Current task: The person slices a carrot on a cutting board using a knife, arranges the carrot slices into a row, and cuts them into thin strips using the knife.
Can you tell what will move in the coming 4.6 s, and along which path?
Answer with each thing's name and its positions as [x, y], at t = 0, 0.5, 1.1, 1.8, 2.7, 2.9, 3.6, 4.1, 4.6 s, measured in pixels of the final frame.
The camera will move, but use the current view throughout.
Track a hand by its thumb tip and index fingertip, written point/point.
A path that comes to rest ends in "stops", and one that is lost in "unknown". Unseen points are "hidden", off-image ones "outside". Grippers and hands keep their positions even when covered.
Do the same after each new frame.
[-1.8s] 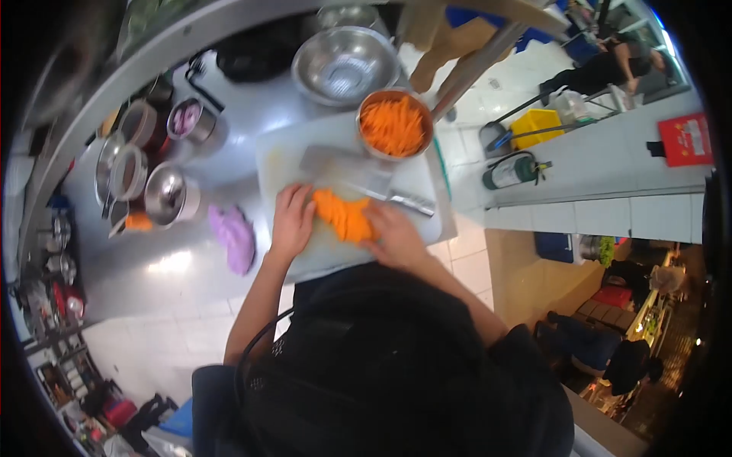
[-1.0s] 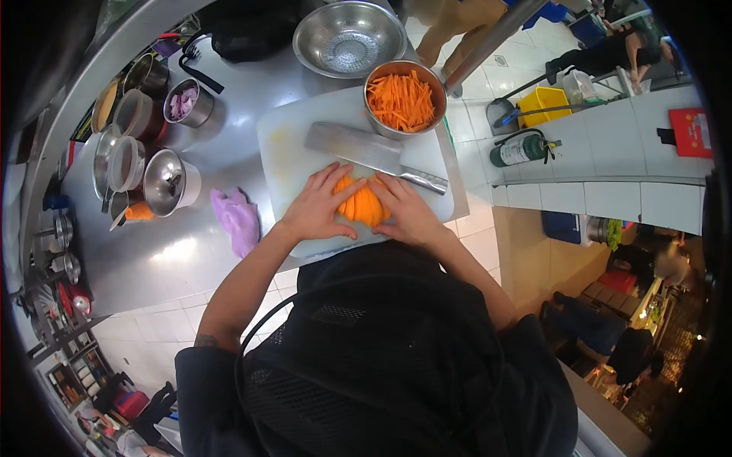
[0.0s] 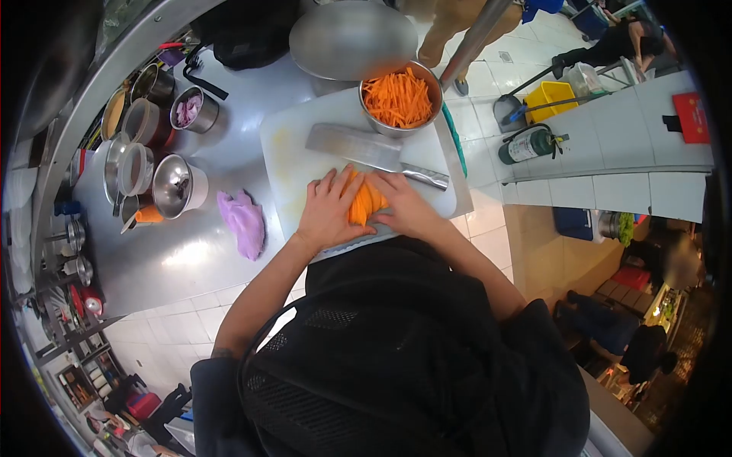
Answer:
stack of carrot slices: [365, 199] [369, 199] [373, 198] [364, 196] [362, 196] [360, 195] [355, 207] stops
left hand: [371, 224]/[363, 171] [374, 227]/[366, 173] [373, 219]/[371, 171] [383, 209]/[381, 178] [378, 206]/[378, 170] [385, 208]/[383, 171] [365, 221]/[364, 180] [370, 216]/[358, 167] [362, 218]/[355, 175]
right hand: [378, 214]/[370, 173] [386, 207]/[378, 171] [391, 207]/[388, 173] [391, 205]/[388, 179] [393, 199]/[392, 183] [393, 198]/[391, 183] [372, 213]/[368, 179] [372, 212]/[368, 180] [359, 213]/[355, 175]

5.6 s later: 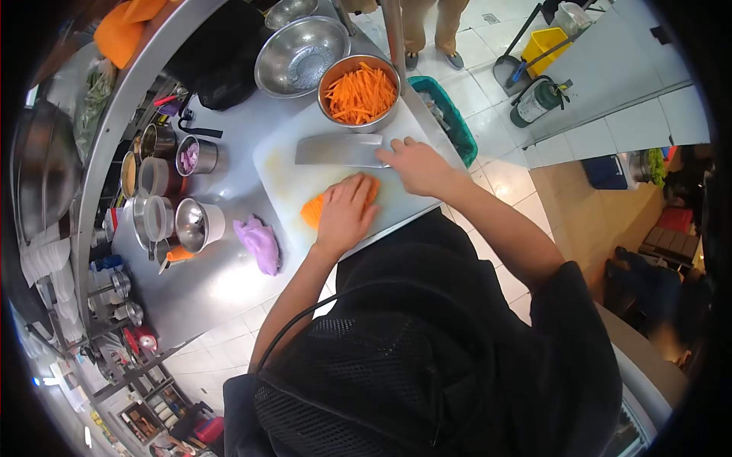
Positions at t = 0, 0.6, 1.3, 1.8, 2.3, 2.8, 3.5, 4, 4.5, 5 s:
steel cleaver: [355, 151] [390, 195] [379, 188] [361, 167] [364, 178] [367, 187] [345, 172] [357, 176] [370, 173] [348, 176]
stack of carrot slices: [337, 201] [338, 201] [325, 211] [325, 209] [326, 209] [322, 209] stops
left hand: [375, 204]/[369, 175] [366, 191]/[366, 181] [364, 188]/[361, 179] [364, 190]/[361, 182] [364, 191]/[359, 183] [360, 191]/[356, 181] [357, 194]/[353, 185] [356, 192]/[352, 185] [348, 205]/[348, 193] [349, 199]/[347, 188]
right hand: [404, 169]/[385, 153] [444, 235]/[438, 222] [403, 227]/[410, 219] [391, 203]/[393, 193] [400, 216]/[396, 205] [408, 231]/[401, 212] [380, 203]/[370, 185] [388, 214]/[386, 204] [400, 216]/[401, 201] [382, 212]/[382, 199]

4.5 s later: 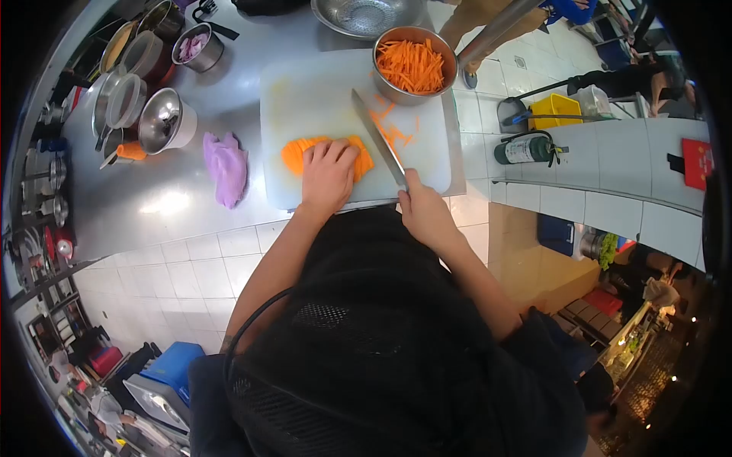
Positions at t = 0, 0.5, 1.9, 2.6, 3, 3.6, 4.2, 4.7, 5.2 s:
steel cleaver: [381, 141] [354, 134] [350, 124] [347, 119] [348, 117] [363, 115] [421, 77] [410, 66] [420, 78]
pile of thin carrot strips: [392, 128] [378, 133] stops
left hand: [350, 162]/[356, 150] [352, 156]/[356, 144] [352, 155]/[352, 144] [352, 157]/[352, 145] [355, 157]/[353, 146] [351, 156]/[350, 145] [418, 94]/[421, 57] [442, 106]/[445, 68] [425, 26]/[423, 10]
right hand: [401, 194]/[406, 180] [381, 183]/[386, 170] [368, 164]/[374, 156] [363, 155]/[371, 148] [363, 166]/[372, 160] [410, 171]/[416, 155] [480, 109]/[476, 94] [479, 97]/[472, 82] [474, 111]/[470, 95]

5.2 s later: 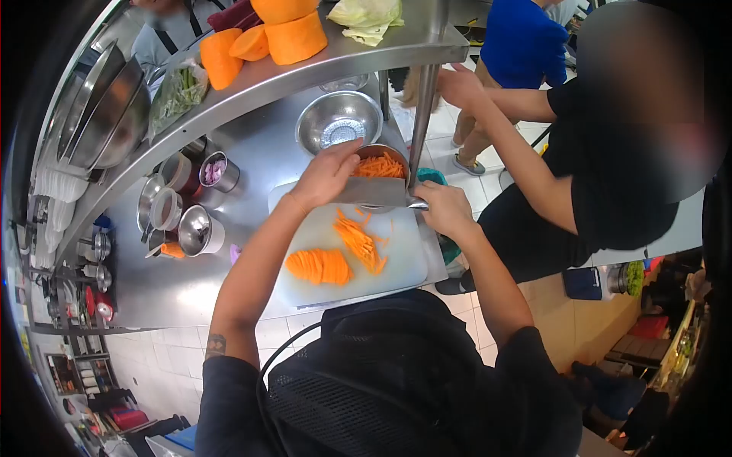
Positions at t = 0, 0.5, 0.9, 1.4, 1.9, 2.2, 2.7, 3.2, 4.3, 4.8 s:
steel cleaver: [375, 192] [377, 221] [338, 252] [321, 253] [323, 252] [327, 239] [331, 237] [327, 214] [383, 192] [359, 257]
left hand: [357, 154]/[359, 137] [306, 194]/[306, 179] [329, 264]/[330, 256] [334, 264]/[333, 255] [334, 265]/[333, 256] [334, 265]/[334, 257] [333, 263]/[332, 255] [333, 261]/[331, 251] [380, 195]/[387, 161] [329, 264]/[331, 258]
right hand: [426, 207]/[420, 194] [405, 264]/[411, 247] [357, 293]/[363, 279] [342, 294]/[350, 283] [340, 290]/[348, 281] [345, 278]/[354, 270] [349, 275]/[356, 268] [369, 255]/[371, 237] [414, 206]/[413, 194] [375, 306]/[381, 286]

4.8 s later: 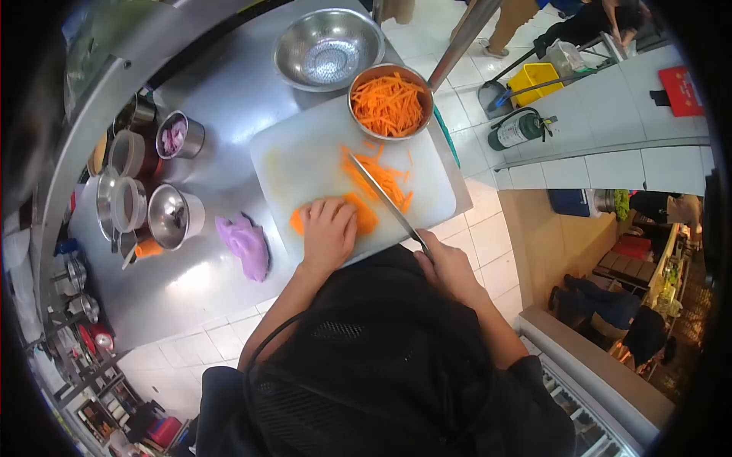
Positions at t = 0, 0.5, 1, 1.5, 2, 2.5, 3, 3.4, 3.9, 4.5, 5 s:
steel cleaver: [387, 200] [375, 204] [364, 207] [353, 196] [357, 203] [353, 198] [370, 189] [391, 137] [412, 129] [379, 201] [363, 215]
stack of carrot slices: [332, 216] [329, 218] [332, 217] [331, 217] [328, 219] [328, 219] [332, 218] [348, 218] [348, 218] [333, 214] [329, 217]
left hand: [352, 215]/[353, 207] [355, 211]/[357, 202] [355, 212]/[355, 200] [356, 212]/[354, 200] [354, 213]/[352, 203] [354, 211]/[351, 200] [351, 207]/[352, 198] [354, 180]/[360, 161] [413, 123]/[406, 78] [350, 218]/[350, 209] [354, 216]/[356, 206]
right hand: [418, 254]/[420, 230] [411, 244]/[408, 224] [399, 254]/[405, 241] [387, 247]/[397, 238] [390, 260]/[396, 253] [383, 246]/[388, 238] [404, 228]/[410, 217] [456, 174]/[461, 161] [457, 148]/[459, 135] [407, 251]/[411, 229] [392, 268]/[402, 257]

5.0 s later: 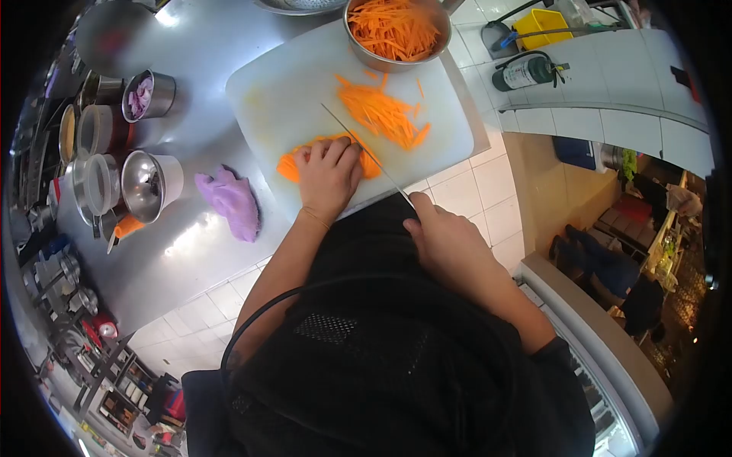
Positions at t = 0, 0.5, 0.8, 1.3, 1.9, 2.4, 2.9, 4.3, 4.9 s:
steel cleaver: [369, 155] [349, 124] [346, 137] [344, 131] [354, 107] [416, 45] [392, 84] [350, 153] [325, 120]
stack of carrot slices: [326, 160] [326, 159] [320, 159] [319, 159] [342, 158] [336, 159] [336, 159] [314, 161] [313, 159]
left hand: [355, 157]/[358, 145] [354, 156]/[354, 145] [353, 158]/[351, 147] [351, 154]/[347, 143] [341, 159]/[341, 144] [428, 72]/[423, 17] [306, 128]/[311, 115] [342, 160]/[343, 147] [343, 159]/[343, 145]
right hand: [408, 220]/[419, 207] [382, 176]/[391, 166] [380, 197]/[391, 189] [376, 182]/[384, 172] [430, 151]/[433, 133] [465, 66]/[461, 44] [456, 151]/[459, 123] [388, 221]/[397, 212] [369, 169]/[374, 159]

